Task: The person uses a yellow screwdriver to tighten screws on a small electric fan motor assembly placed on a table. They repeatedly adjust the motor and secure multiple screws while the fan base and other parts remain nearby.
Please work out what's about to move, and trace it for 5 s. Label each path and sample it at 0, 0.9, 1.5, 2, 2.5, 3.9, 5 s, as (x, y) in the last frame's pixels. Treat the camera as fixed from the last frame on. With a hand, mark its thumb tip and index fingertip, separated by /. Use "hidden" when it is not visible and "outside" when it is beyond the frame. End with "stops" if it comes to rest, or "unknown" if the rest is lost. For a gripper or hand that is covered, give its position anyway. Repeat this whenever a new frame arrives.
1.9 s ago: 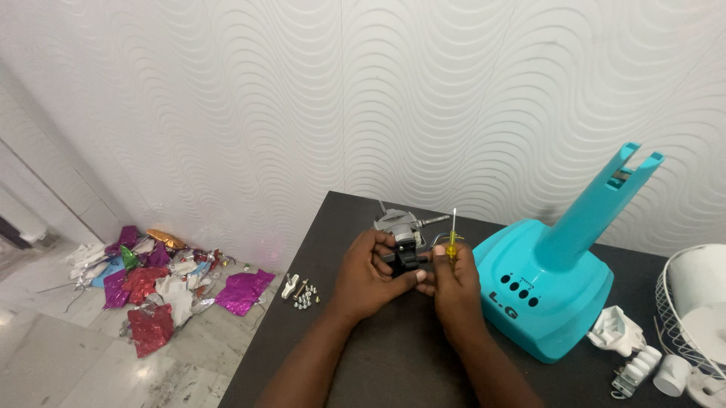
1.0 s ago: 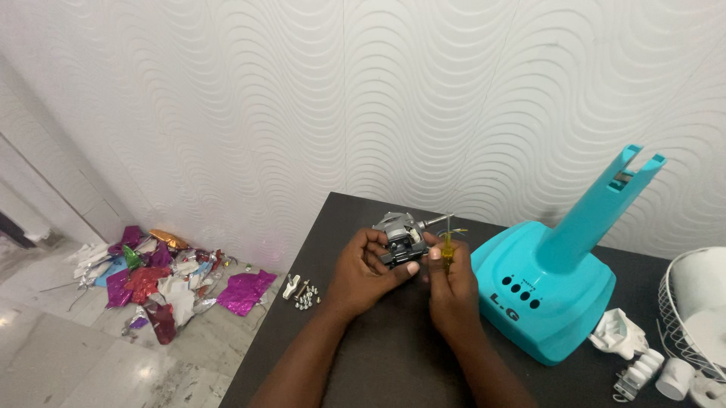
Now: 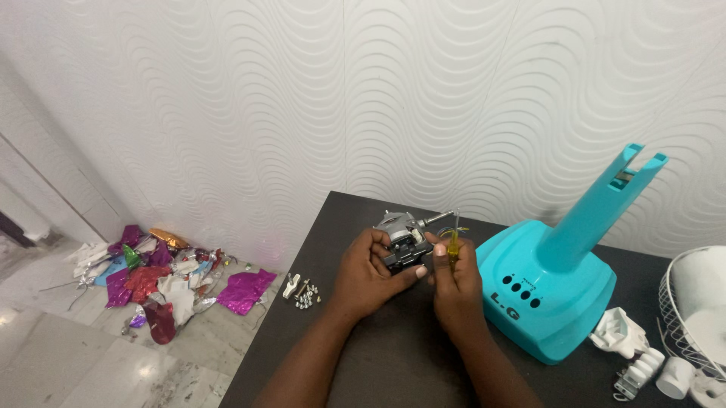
gray fan motor with black bracket: (402, 237) (408, 242) (409, 241) (391, 231) (383, 228) stops
yellow screwdriver: (455, 241) (447, 245) (446, 242) (431, 237) (430, 256) stops
left hand: (419, 273)/(392, 246) (427, 289)/(402, 255) (433, 286)/(404, 253) (418, 269)/(386, 242) (412, 261)/(378, 236) stops
right hand: (439, 246)/(434, 247) (423, 253)/(428, 255) (433, 250)/(427, 257) (436, 249)/(434, 239) (428, 262)/(434, 253) (424, 261)/(434, 250) (424, 257)/(435, 259)

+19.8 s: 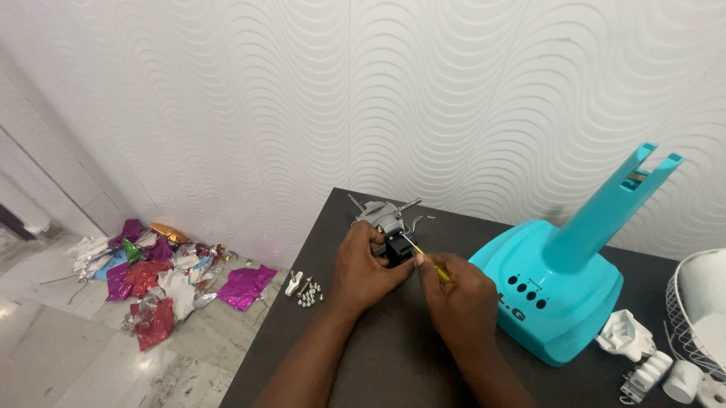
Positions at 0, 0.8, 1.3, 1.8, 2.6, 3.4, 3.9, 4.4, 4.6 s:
gray fan motor with black bracket: (388, 227) (388, 226) (387, 227) (387, 227) (386, 226) (395, 227) (398, 229) (403, 227) (400, 231)
yellow screwdriver: (428, 258) (426, 260) (420, 256) (417, 264) (415, 264) (447, 245) (444, 243) (456, 241) (460, 242)
left hand: (418, 260)/(378, 243) (416, 260)/(379, 241) (416, 259)/(379, 243) (409, 263)/(380, 243) (409, 263)/(381, 243) (417, 263)/(393, 235) (410, 269)/(398, 239) (399, 261)/(400, 237) (388, 242)/(373, 215)
right hand: (421, 260)/(429, 259) (420, 255)/(428, 271) (420, 253)/(417, 276) (409, 267)/(421, 268) (408, 267)/(422, 270) (417, 258)/(441, 275) (409, 264)/(429, 265) (421, 255)/(443, 268) (421, 255)/(444, 266)

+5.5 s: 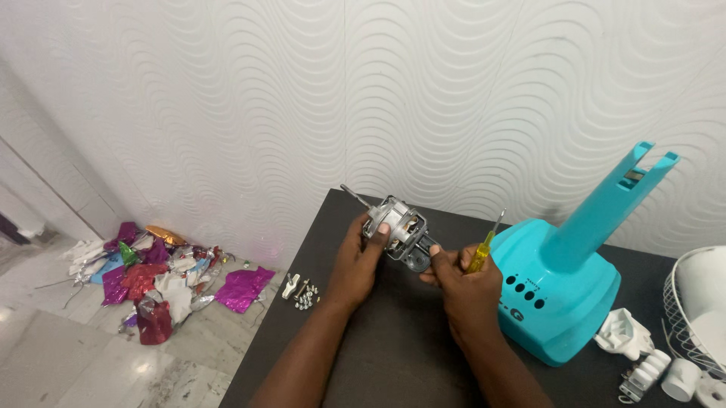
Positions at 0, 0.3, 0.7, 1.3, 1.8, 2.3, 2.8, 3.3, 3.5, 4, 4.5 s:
yellow screwdriver: (485, 245) (482, 244) (465, 244) (455, 247) stops
left hand: (383, 227)/(378, 214) (385, 226)/(378, 211) (389, 231)/(370, 209) (393, 233)/(374, 214) (387, 232)/(377, 212) (391, 243)/(381, 212) (396, 253)/(379, 211) (394, 248)/(380, 211) (394, 249)/(380, 212) (398, 246)/(380, 211) (389, 238)/(377, 210)
right hand: (438, 249)/(462, 259) (438, 249)/(460, 260) (429, 256)/(440, 264) (426, 264)/(426, 269) (431, 264)/(425, 270) (436, 260)/(426, 264) (436, 259)/(427, 264) (437, 259)/(425, 265) (437, 259)/(428, 265) (437, 255)/(427, 263) (435, 249)/(429, 258)

